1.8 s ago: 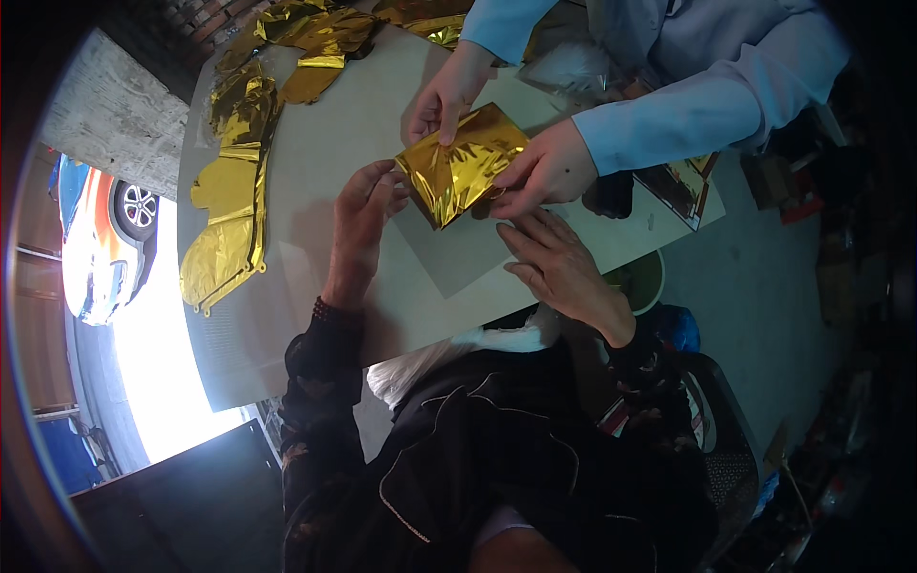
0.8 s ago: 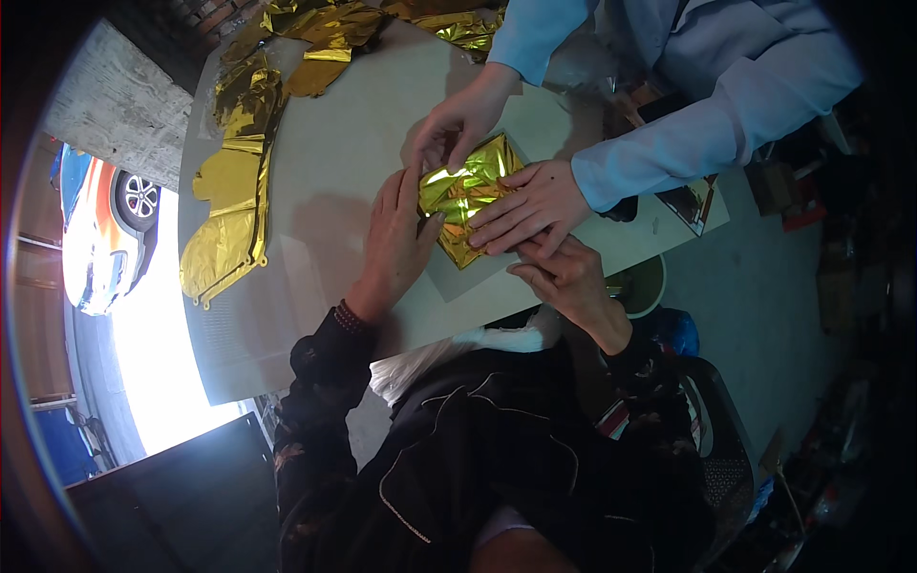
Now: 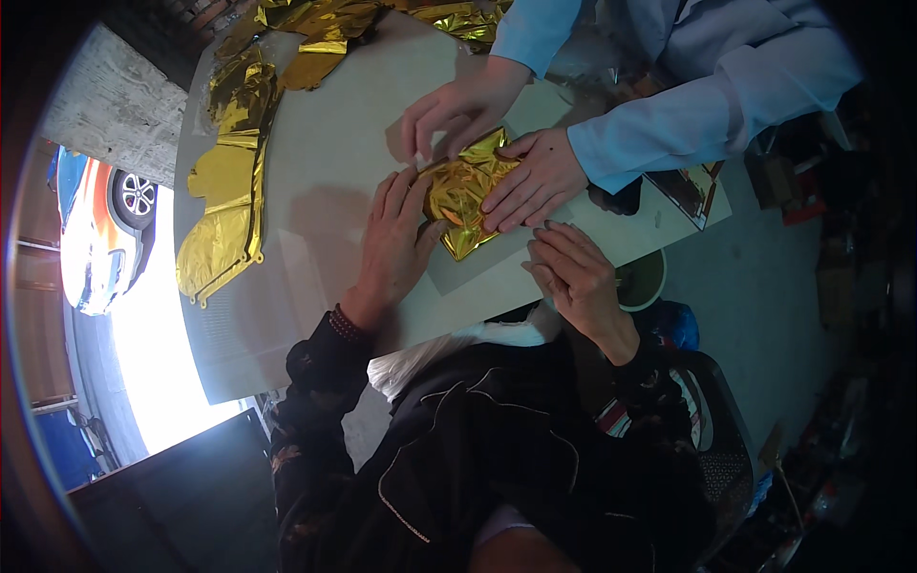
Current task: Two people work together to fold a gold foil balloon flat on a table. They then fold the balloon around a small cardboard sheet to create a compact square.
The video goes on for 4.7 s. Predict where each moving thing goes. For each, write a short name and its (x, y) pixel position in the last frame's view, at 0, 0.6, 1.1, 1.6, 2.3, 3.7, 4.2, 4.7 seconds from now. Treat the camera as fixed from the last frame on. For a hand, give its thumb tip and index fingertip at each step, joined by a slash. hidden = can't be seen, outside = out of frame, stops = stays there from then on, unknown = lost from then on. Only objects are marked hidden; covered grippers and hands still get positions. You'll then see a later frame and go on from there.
left hand: (438, 224)/(427, 176) (450, 219)/(415, 164) (447, 222)/(421, 167) (416, 224)/(433, 181) (460, 226)/(457, 188) (507, 222)/(481, 160) (505, 223)/(472, 158) (391, 202)/(384, 164)
right hand: (534, 267)/(536, 243) (534, 266)/(535, 245) (511, 236)/(520, 170) unknown

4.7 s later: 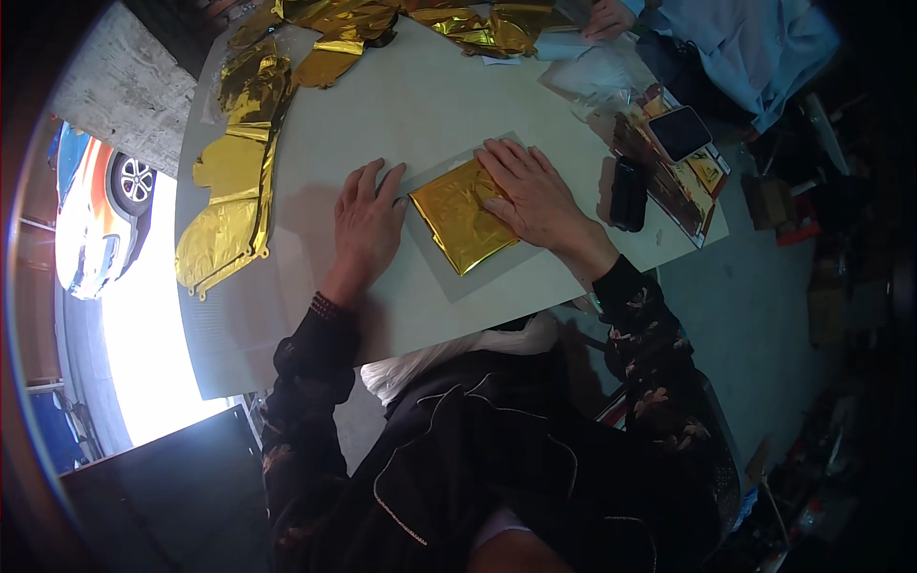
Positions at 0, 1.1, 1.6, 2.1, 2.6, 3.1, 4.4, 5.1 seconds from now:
folded gold foil balloon: (467, 212) (465, 215) (476, 206) (479, 201) (476, 196) (484, 205) (487, 214) (485, 200)
left hand: (400, 204)/(396, 167) (419, 257)/(430, 242) (491, 233)/(470, 173) unknown
right hand: (486, 200)/(483, 150) (484, 206)/(480, 152) (482, 202)/(482, 151) (490, 214)/(492, 159) (501, 215)/(510, 158) (549, 309)/(551, 291) (542, 294)/(539, 275) (508, 278)/(506, 239)

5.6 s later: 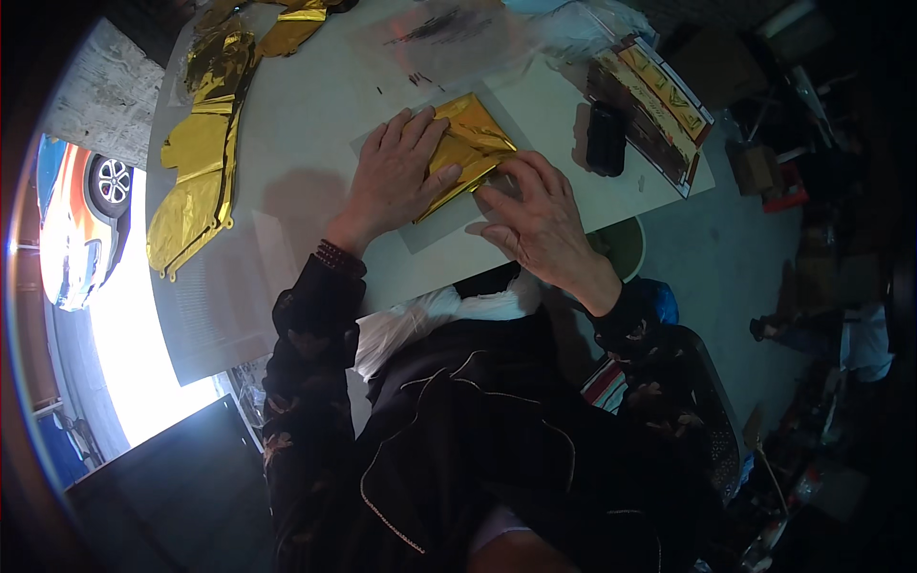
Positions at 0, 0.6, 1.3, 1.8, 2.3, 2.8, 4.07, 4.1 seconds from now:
folded gold foil balloon: (454, 149) (453, 148) (452, 152) (441, 155) (433, 164) (436, 161) (462, 144) (460, 145)
left hand: (456, 168)/(438, 120) (468, 189)/(443, 121) (467, 198)/(434, 114) unknown
right hand: (479, 234)/(483, 193) (484, 230)/(491, 184) (478, 160)/(478, 111) (467, 154)/(467, 93) (450, 164)/(453, 107) (449, 162)/(452, 106) (632, 30)/(626, 23) (625, 29)/(620, 23)

